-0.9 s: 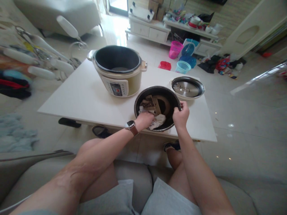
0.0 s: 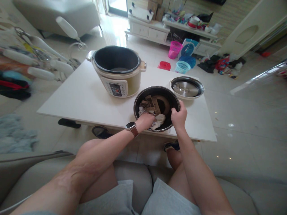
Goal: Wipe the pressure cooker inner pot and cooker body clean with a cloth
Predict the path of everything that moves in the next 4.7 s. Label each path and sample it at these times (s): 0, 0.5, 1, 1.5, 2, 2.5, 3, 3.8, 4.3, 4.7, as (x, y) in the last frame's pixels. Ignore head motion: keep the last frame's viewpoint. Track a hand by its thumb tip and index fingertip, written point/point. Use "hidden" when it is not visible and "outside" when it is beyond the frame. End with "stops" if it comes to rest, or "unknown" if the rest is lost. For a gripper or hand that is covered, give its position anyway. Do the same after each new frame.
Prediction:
beige patterned cloth: (153, 114) (153, 114) (153, 114) (153, 114) (153, 114) (153, 114) (153, 114) (160, 113) (152, 115) (155, 115)
left hand: (151, 121)/(155, 122) (152, 121)/(156, 122) (151, 121)/(156, 122) (151, 122)/(156, 122) (151, 122)/(156, 123) (151, 122)/(156, 123) (152, 121)/(157, 122) (161, 118)/(167, 113) (153, 120)/(151, 122) (153, 117)/(155, 118)

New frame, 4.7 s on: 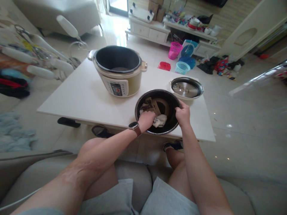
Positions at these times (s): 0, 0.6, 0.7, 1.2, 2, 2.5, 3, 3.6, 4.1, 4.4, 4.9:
black inner pot: (158, 111) (157, 111) (157, 111) (153, 111) (153, 109) (155, 108) (153, 106) (157, 107) stops
beige patterned cloth: (155, 115) (159, 115) (159, 117) (155, 105) (156, 116) (151, 114) (148, 110) (150, 110) (151, 112) (161, 113) (151, 114)
left hand: (153, 117)/(155, 118) (159, 121)/(166, 118) (159, 123)/(163, 125) (150, 109)/(156, 106) (154, 120)/(158, 120) (148, 119)/(150, 120) (148, 117)/(147, 118) (150, 117)/(149, 118) (150, 118)/(150, 120) (162, 118)/(166, 115) (148, 120)/(150, 121)
right hand: (175, 108)/(172, 100) (174, 109)/(171, 100) (174, 109)/(171, 101) (171, 109)/(168, 99) (171, 109)/(168, 100) (173, 109)/(172, 101) (171, 109)/(171, 104) (173, 106)/(177, 94) (176, 109)/(174, 97) (174, 110)/(171, 99) (175, 111)/(172, 103)

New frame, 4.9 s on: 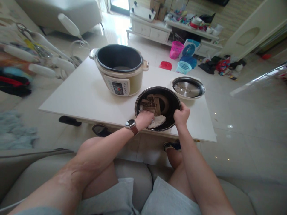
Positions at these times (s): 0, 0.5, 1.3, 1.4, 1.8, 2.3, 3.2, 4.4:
beige patterned cloth: (152, 113) (158, 113) (163, 116) (164, 113) (158, 115) stops
left hand: (149, 119)/(151, 120) (159, 120)/(166, 119) (164, 121)/(167, 121) (169, 118)/(170, 116) (153, 123)/(159, 124) (154, 123)/(156, 125) (155, 122)/(161, 124) (155, 123)/(160, 125)
right hand: (176, 111)/(173, 102) (171, 113)/(169, 102) (177, 111)/(175, 99) (177, 111)/(175, 101) (176, 110)/(174, 102) (179, 109)/(176, 98) (178, 107)/(179, 100) (180, 109)/(175, 103)

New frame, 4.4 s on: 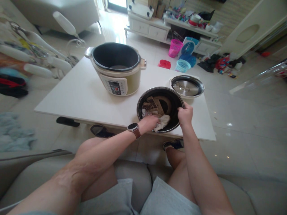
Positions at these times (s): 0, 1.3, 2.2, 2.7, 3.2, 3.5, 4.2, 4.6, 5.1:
beige patterned cloth: (157, 115) (156, 115) (154, 111) (155, 114) (162, 110) (160, 116) (154, 114) (161, 111) (156, 116)
left hand: (154, 122)/(159, 124) (155, 122)/(159, 124) (150, 118)/(152, 119) (153, 120)/(153, 121) (161, 116)/(167, 109) (155, 122)/(164, 123) (153, 120)/(153, 122) (162, 117)/(166, 113) (154, 122)/(154, 124)
right hand: (179, 109)/(174, 102) (178, 109)/(174, 102) (176, 108)/(174, 101) (176, 105)/(174, 92) (174, 107)/(173, 96) (175, 108)/(173, 98) (180, 108)/(176, 98) (177, 109)/(175, 101) (179, 106)/(178, 102)

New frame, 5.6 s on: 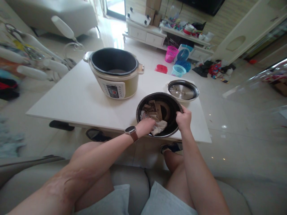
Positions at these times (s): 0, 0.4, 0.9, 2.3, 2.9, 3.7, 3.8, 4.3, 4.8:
black inner pot: (160, 115) (159, 113) (154, 108) (153, 110) (155, 111) (153, 109) (154, 110) (157, 112) (156, 112)
beige patterned cloth: (154, 119) (161, 117) (153, 116) (149, 114) (151, 116) (150, 115) (151, 116) (155, 118) (160, 120)
left hand: (150, 127)/(156, 128) (158, 124)/(164, 123) (149, 124)/(155, 126) (149, 121)/(149, 123) (149, 122)/(153, 124) (148, 122)/(150, 124) (149, 122)/(150, 125) (152, 126)/(158, 127) (156, 128)/(165, 128)
right hand: (177, 112)/(173, 104) (176, 114)/(173, 108) (172, 111)/(173, 107) (171, 112)/(170, 104) (172, 112)/(169, 102) (170, 112)/(169, 103) (170, 111)/(172, 99) (173, 111)/(171, 102) (174, 111)/(171, 105)

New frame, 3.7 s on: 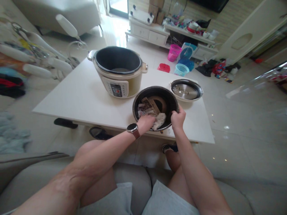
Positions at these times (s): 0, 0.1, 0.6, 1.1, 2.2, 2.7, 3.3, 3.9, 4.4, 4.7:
beige patterned cloth: (153, 115) (154, 115) (157, 117) (163, 120) (151, 112) (150, 112) (155, 115) (158, 117) (157, 117) (156, 115)
left hand: (151, 121)/(152, 123) (152, 122)/(153, 124) (154, 126)/(161, 127) (159, 128)/(168, 128) (150, 119)/(150, 122) (149, 121)/(151, 123) (152, 123)/(159, 123) (154, 123)/(164, 122) (155, 124)/(158, 126) (153, 121)/(161, 119)

